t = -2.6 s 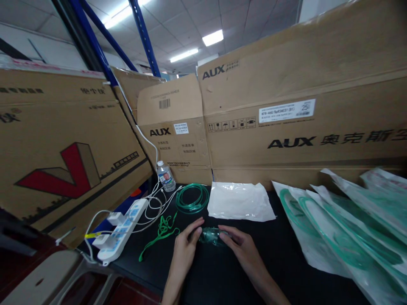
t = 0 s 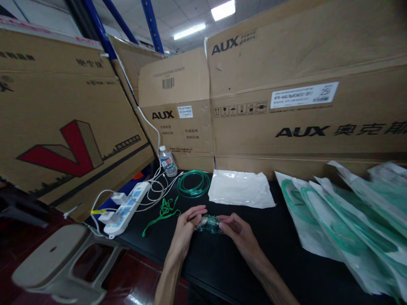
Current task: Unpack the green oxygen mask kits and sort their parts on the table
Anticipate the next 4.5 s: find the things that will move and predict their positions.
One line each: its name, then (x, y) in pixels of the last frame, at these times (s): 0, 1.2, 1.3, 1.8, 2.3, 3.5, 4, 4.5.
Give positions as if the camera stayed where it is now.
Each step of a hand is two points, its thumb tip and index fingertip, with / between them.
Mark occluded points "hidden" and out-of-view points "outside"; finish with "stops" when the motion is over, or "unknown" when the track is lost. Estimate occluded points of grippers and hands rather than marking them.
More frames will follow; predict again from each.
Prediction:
clear green oxygen mask: (209, 225) (200, 214) stops
white and clear plastic pouch: (301, 213) (301, 213) (301, 213) (301, 213) (311, 219) (285, 261) (292, 247) (252, 190)
coiled green tubing: (299, 203) (299, 203) (299, 203) (299, 203) (305, 204) (286, 255) (278, 268) (238, 267)
clear green oxygen mask: hidden hidden hidden hidden hidden (266, 299) (265, 284) (234, 283)
green elastic strap: hidden hidden hidden hidden hidden (286, 257) (277, 252) (241, 267)
left hand: (204, 214)/(205, 207) (192, 204)/(196, 201) (195, 207)/(196, 201) (282, 228)/(278, 229) (319, 226)/(316, 229) (263, 281)/(263, 272) (259, 275)/(263, 282) (228, 274)/(221, 286)
right hand: (221, 223)/(225, 228) (205, 224)/(203, 206) (204, 225)/(205, 204) (320, 281)/(305, 261) outside/(371, 272) (312, 273)/(292, 262) (332, 257)/(306, 261) (261, 194)/(259, 196)

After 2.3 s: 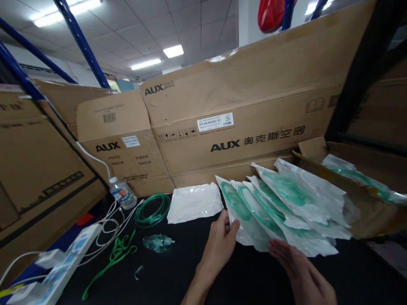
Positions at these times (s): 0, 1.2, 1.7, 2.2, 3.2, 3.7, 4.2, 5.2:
white and clear plastic pouch: (240, 215) (230, 261) (234, 245) (202, 203) (198, 202) stops
coiled green tubing: (237, 203) (232, 254) (228, 270) (196, 287) (209, 291) (202, 285) (206, 277) (203, 282)
clear green oxygen mask: hidden outside (212, 294) outside outside (193, 297) (192, 290) (192, 270)
green elastic strap: hidden (227, 257) (220, 256) (195, 286) (207, 283) (200, 273) (206, 266) (203, 252)
left hand: (238, 220)/(239, 223) (201, 290)/(211, 281) (201, 287)/(214, 293) (181, 301)/outside (184, 283)/(189, 283) outside/(189, 289) (195, 291)/(194, 292) (193, 280)/(202, 262)
right hand: (291, 247)/(275, 244) (243, 263)/(239, 259) (251, 243)/(245, 254) (204, 205)/(206, 207) (182, 206)/(184, 195) (213, 299)/(204, 296) outside (206, 266)/(202, 272)

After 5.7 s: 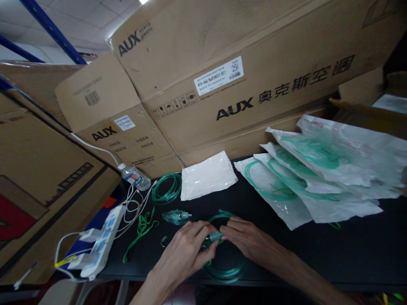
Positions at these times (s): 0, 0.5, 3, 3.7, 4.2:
coiled green tubing: (225, 247) (222, 247) (162, 192) (165, 189) (165, 189)
green elastic strap: (221, 237) (222, 253) hidden (228, 268) (237, 271)
left hand: (213, 242)/(217, 237) (209, 251)/(215, 240) unknown
right hand: (223, 238)/(221, 244) (221, 238)/(222, 248) (163, 201)/(160, 195) (221, 249)/(216, 248) (221, 241)/(223, 250)

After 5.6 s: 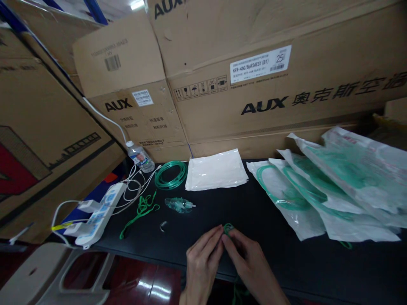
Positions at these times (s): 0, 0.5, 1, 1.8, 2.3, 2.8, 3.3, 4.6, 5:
clear green oxygen mask: (227, 232) (222, 234) (218, 228) (216, 232) (220, 227) (225, 234) (227, 234) (220, 248) (226, 241)
green elastic strap: (237, 288) (220, 233) (239, 256) (233, 258) (239, 260) (240, 247) (242, 239) (124, 226) (134, 221)
left hand: (221, 241)/(227, 231) (213, 238)/(218, 230) (211, 230)/(215, 220) (215, 244)/(221, 235) (218, 241)/(226, 238) (222, 248)/(231, 246) (224, 251)/(233, 244) (213, 254)/(219, 249) (146, 241)/(151, 237)
right hand: (222, 236)/(223, 249) (222, 245)/(227, 262) (237, 248)/(240, 260) (229, 243)/(224, 248) (238, 240)/(222, 242) (239, 218)/(231, 223) (231, 197)/(229, 204) (127, 213)/(126, 207) (223, 226)/(219, 223)

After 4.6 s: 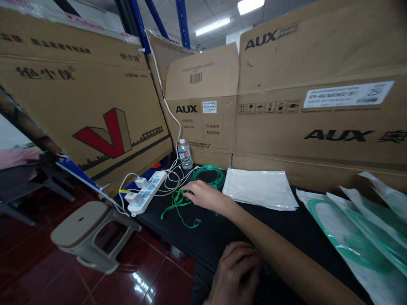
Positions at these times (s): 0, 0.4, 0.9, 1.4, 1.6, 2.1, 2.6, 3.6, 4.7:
clear green oxygen mask: (262, 264) (270, 261) (270, 261) (271, 259) (270, 258) (281, 267) (287, 264) (291, 279) (294, 282)
metal nose clip: hidden hidden (258, 252) (259, 251) (258, 250) (267, 258) (275, 256) (275, 270) (279, 267)
left hand: (256, 266)/(266, 264) (185, 228)/(188, 226) (178, 207)/(176, 205) (205, 222)/(203, 218) (220, 231)/(219, 226) (263, 251)/(268, 252) (265, 247)/(266, 248) (277, 271)/(273, 269) (277, 270)/(278, 283)
right hand: (180, 196)/(178, 191) (274, 242)/(264, 238) (304, 269)/(292, 257) (285, 275)/(282, 252) (282, 274)/(279, 254) (278, 275)/(276, 251) (284, 268)/(274, 253) (280, 276)/(271, 268) (283, 275)/(274, 263)

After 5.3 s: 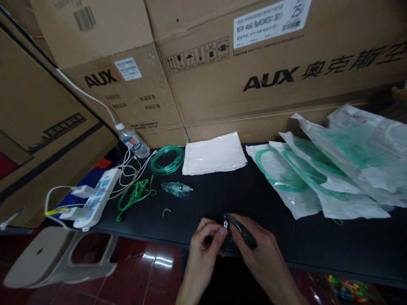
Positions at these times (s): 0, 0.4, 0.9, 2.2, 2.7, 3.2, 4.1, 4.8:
clear green oxygen mask: (237, 233) (236, 233) (240, 238) (247, 242) (244, 239) stops
metal nose clip: (226, 225) (226, 226) (226, 223) (189, 232) (171, 219) (167, 222) (170, 218) (166, 216)
left hand: (225, 229)/(230, 236) (228, 230)/(228, 239) (222, 226)/(219, 230) (192, 235)/(188, 224) (171, 229)/(176, 219) (165, 231)/(172, 226) (164, 220)/(164, 224) (164, 219)/(162, 227)
right hand: (231, 227)/(224, 219) (229, 231)/(223, 219) (229, 241)/(223, 237) (237, 241)/(232, 237) (235, 240)/(231, 235) (235, 238)/(231, 231) stops

